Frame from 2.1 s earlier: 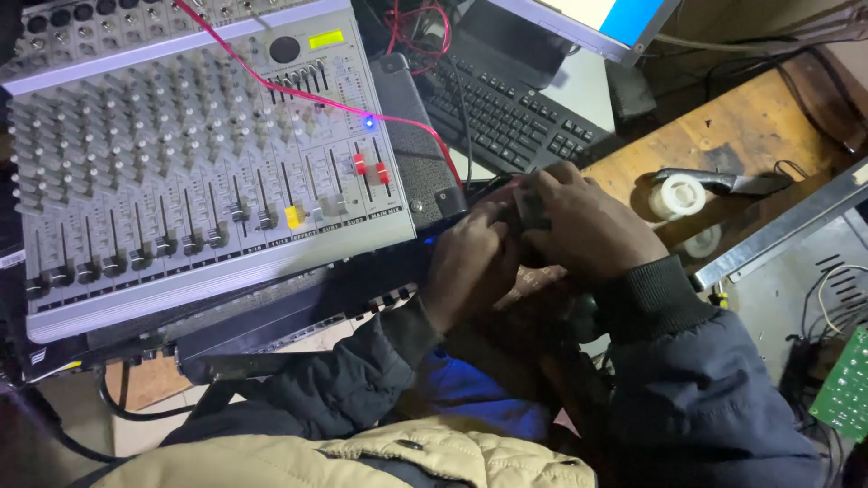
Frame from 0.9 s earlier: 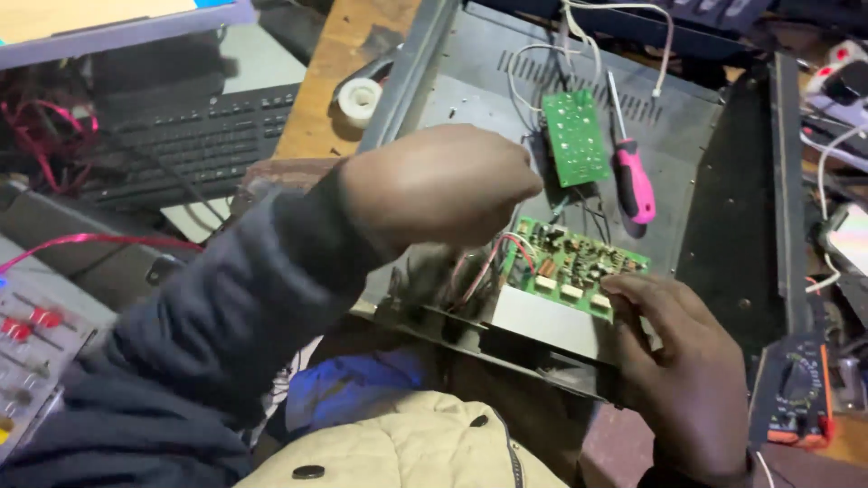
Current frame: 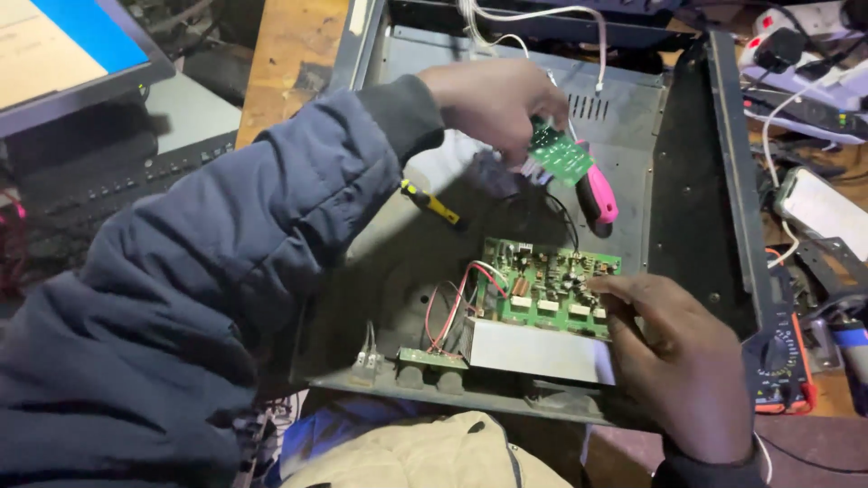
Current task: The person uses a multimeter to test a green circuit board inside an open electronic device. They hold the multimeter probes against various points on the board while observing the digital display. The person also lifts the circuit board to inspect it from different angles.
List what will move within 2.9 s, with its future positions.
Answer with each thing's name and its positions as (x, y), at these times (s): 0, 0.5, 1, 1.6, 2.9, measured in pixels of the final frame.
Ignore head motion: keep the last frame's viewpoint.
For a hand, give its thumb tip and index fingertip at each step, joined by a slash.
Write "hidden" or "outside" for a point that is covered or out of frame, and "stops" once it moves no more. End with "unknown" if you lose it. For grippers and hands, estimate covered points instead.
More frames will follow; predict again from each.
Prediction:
small green circuit board with tan component side: (559, 153) (567, 135) (618, 108) (599, 134) (530, 178)
left hand: (506, 160)/(561, 123) (591, 91)/(589, 120) (576, 101)/(593, 84) (554, 102)/(578, 105) (508, 139)/(520, 145)
right hand: (617, 315)/(591, 285) (585, 174)/(602, 105) (646, 138)/(658, 63) (627, 160)/(632, 89) (727, 376)/(807, 344)

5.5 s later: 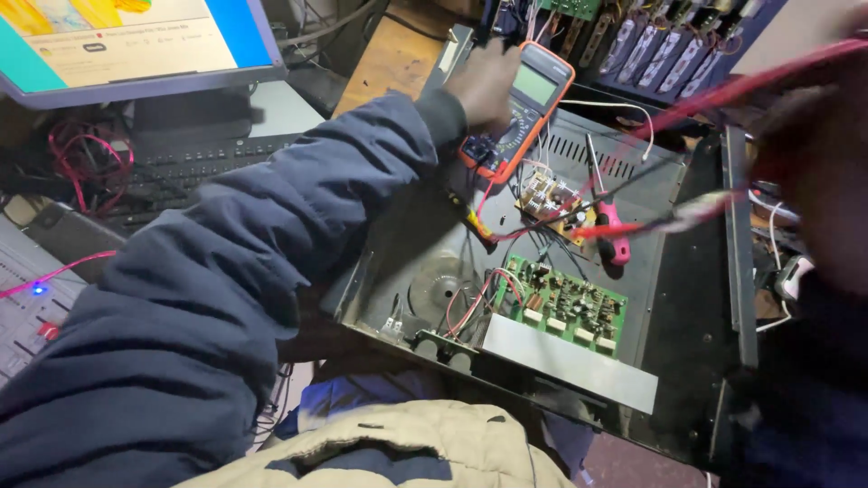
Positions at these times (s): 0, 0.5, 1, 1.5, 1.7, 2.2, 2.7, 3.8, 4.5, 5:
orange and grey digital multimeter: (515, 115) (563, 73) (563, 73) (563, 73) (563, 73) (563, 73) (563, 73) (530, 109) stops
red multimeter probe with lead: hidden (594, 175) (609, 161) (656, 108) (656, 98) (650, 82) (650, 61) (617, 131) (616, 139) (611, 143)
black multimeter probe with lead: hidden (629, 135) (591, 105) (587, 96) (585, 86) (583, 48) (588, 23) (598, 120) (595, 135) (592, 135)
left hand: (493, 106)/(513, 85) (540, 132)/(553, 122) (614, 106)/(607, 110) (604, 85)/(599, 97) (602, 80)/(598, 89) (596, 96)/(595, 69) (590, 76)/(600, 42) (506, 127)/(508, 140) (502, 132)/(505, 127) (502, 138)/(515, 129)

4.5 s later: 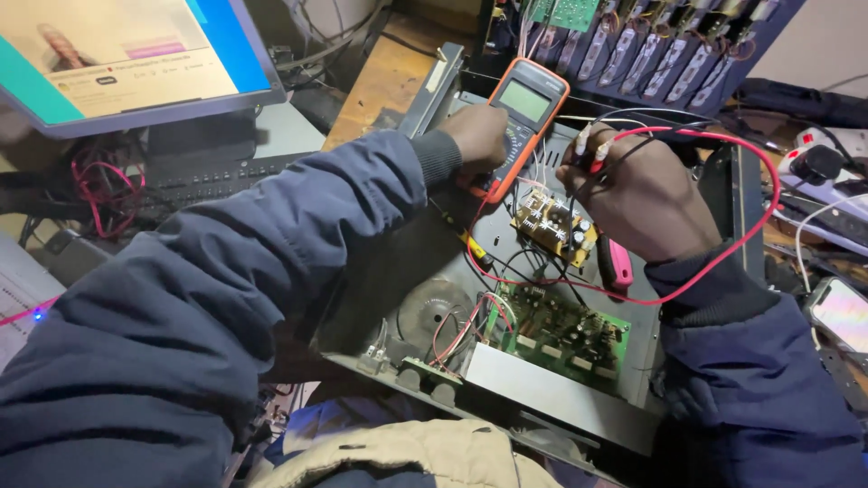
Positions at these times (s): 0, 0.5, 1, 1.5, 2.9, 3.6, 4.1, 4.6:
small green circuit board with tan component side: (553, 225) (553, 225) (553, 225) (553, 225) (553, 225) (553, 225) (535, 213) (558, 165)
red multimeter probe with lead: (601, 155) (596, 159) (595, 159) (605, 158) (624, 106) (650, 133) (563, 185) (595, 131)
black multimeter probe with lead: (579, 150) (575, 151) (575, 151) (584, 149) (543, 72) (516, 52) (517, 90) (535, 112)
left hand: (492, 145)/(497, 140) (493, 152)/(508, 142) (498, 144)/(503, 147) (501, 141)/(509, 142) (563, 106)/(564, 100) (525, 79)/(518, 85) (522, 116)/(527, 116) (548, 138)/(565, 133)
right hand: (575, 173)/(598, 179) (581, 180)/(589, 181) (570, 173)/(574, 182) (596, 186)/(600, 168) (579, 111)/(591, 112) (648, 144)/(610, 124) (555, 239)/(556, 212) (583, 196)/(590, 159)

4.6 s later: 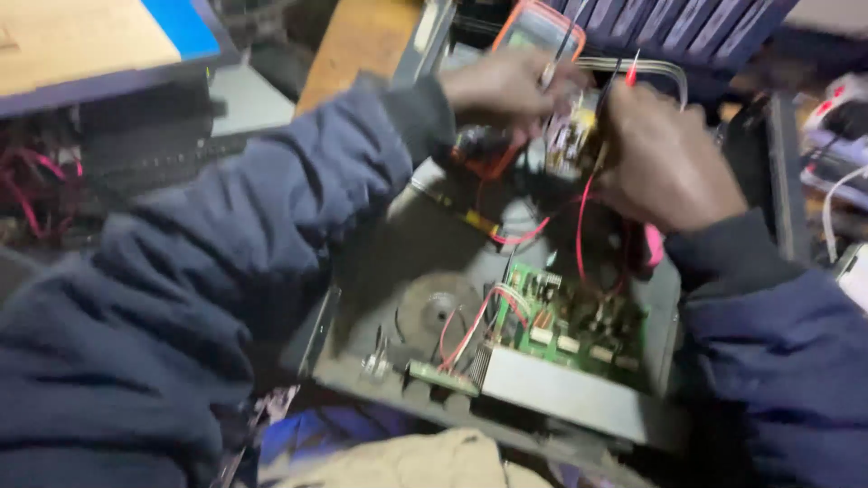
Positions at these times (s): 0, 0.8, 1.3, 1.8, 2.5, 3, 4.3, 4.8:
small green circuit board with tan component side: (575, 138) (566, 162) (555, 195) (576, 179) (573, 180) stops
red multimeter probe with lead: (624, 98) (600, 156) (595, 168) (637, 147) (600, 164) (594, 165) (584, 181) (585, 183)
black multimeter probe with lead: (549, 75) (553, 96) (536, 132) (547, 111) (544, 106) (539, 121) (531, 139) (531, 144)
left hand: (565, 106)/(584, 100) (537, 149)/(550, 154) (507, 158)/(527, 169) (580, 134)/(563, 144) (551, 135)/(550, 126) (542, 132)/(553, 142) (515, 125)/(539, 150) (512, 143)/(540, 151)
right hand: (608, 176)/(618, 132) (585, 187)/(585, 169) (586, 220)/(598, 201) (607, 148)/(606, 139) (590, 180)/(580, 172) (607, 171)/(587, 166) (623, 194)/(583, 171) (627, 193)/(582, 179)

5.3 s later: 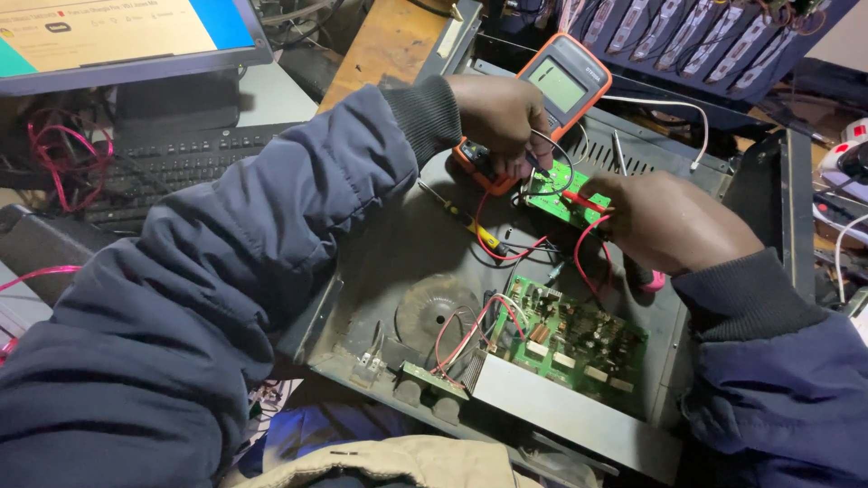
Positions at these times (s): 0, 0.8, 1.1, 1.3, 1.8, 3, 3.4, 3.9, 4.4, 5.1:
red multimeter probe with lead: (587, 203) (596, 200) (598, 197) (598, 198) (597, 198) (614, 209) (605, 214) (619, 198) stops
black multimeter probe with lead: (534, 161) (535, 152) (535, 152) (535, 153) (533, 153) (538, 159) (535, 180) stops
left hand: (521, 146)/(545, 170) (525, 145)/(547, 165) (514, 140)/(542, 162) (512, 138)/(541, 163) (517, 139)/(540, 165) (514, 145)/(545, 165) (517, 164)/(540, 188) (516, 169)/(543, 184) stops
right hand: (622, 218)/(584, 196) (638, 215)/(597, 196) (632, 213)/(600, 196) (633, 212)/(600, 194) (630, 214)/(597, 192) (647, 231)/(617, 203) (641, 232)/(609, 210) (648, 220)/(620, 191) (657, 222)/(615, 196) (639, 216)/(617, 192)

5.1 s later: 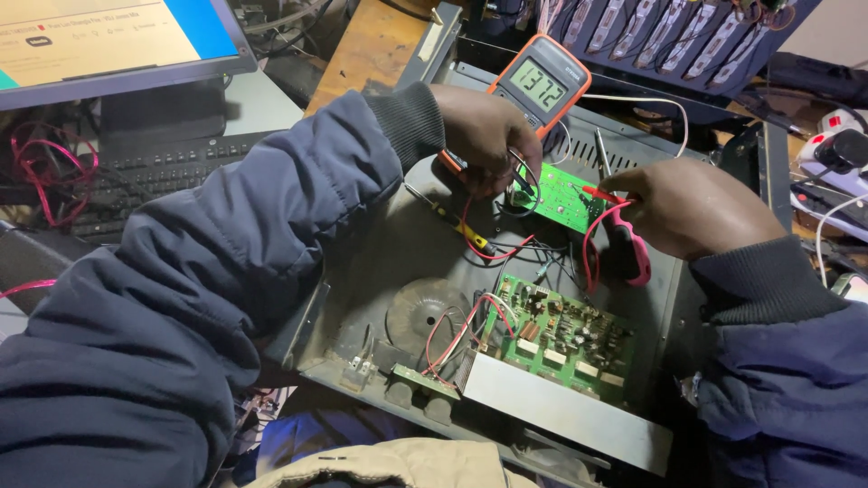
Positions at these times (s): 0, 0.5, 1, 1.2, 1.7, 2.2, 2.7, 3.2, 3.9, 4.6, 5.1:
red multimeter probe with lead: (605, 197) (606, 195) (630, 200) (631, 204) (636, 192) (691, 108) (689, 190) (647, 198) (632, 195) (626, 200) (622, 203)
black multimeter probe with lead: (521, 179) (520, 179) (519, 177) (525, 172) (526, 161) (546, 150) (572, 145) (570, 168) stops
left hand: (501, 171)/(533, 179) (500, 174)/(533, 180) (498, 178)/(534, 180) (507, 175)/(543, 181) (511, 185)/(559, 179) (536, 163)/(578, 169) (571, 154)/(585, 168) (569, 176)/(591, 175) (533, 152)/(590, 177) (531, 154)/(591, 176) (557, 172)/(589, 179)
right hand: (625, 211)/(603, 188) (630, 207)/(602, 192) (673, 208)/(631, 202) (680, 213)/(630, 203) (672, 210)/(626, 177) (652, 147)/(675, 84) (679, 183)/(678, 189) (630, 197)/(631, 197) (635, 205)/(615, 192) (631, 213)/(610, 196) (633, 220)/(606, 199)

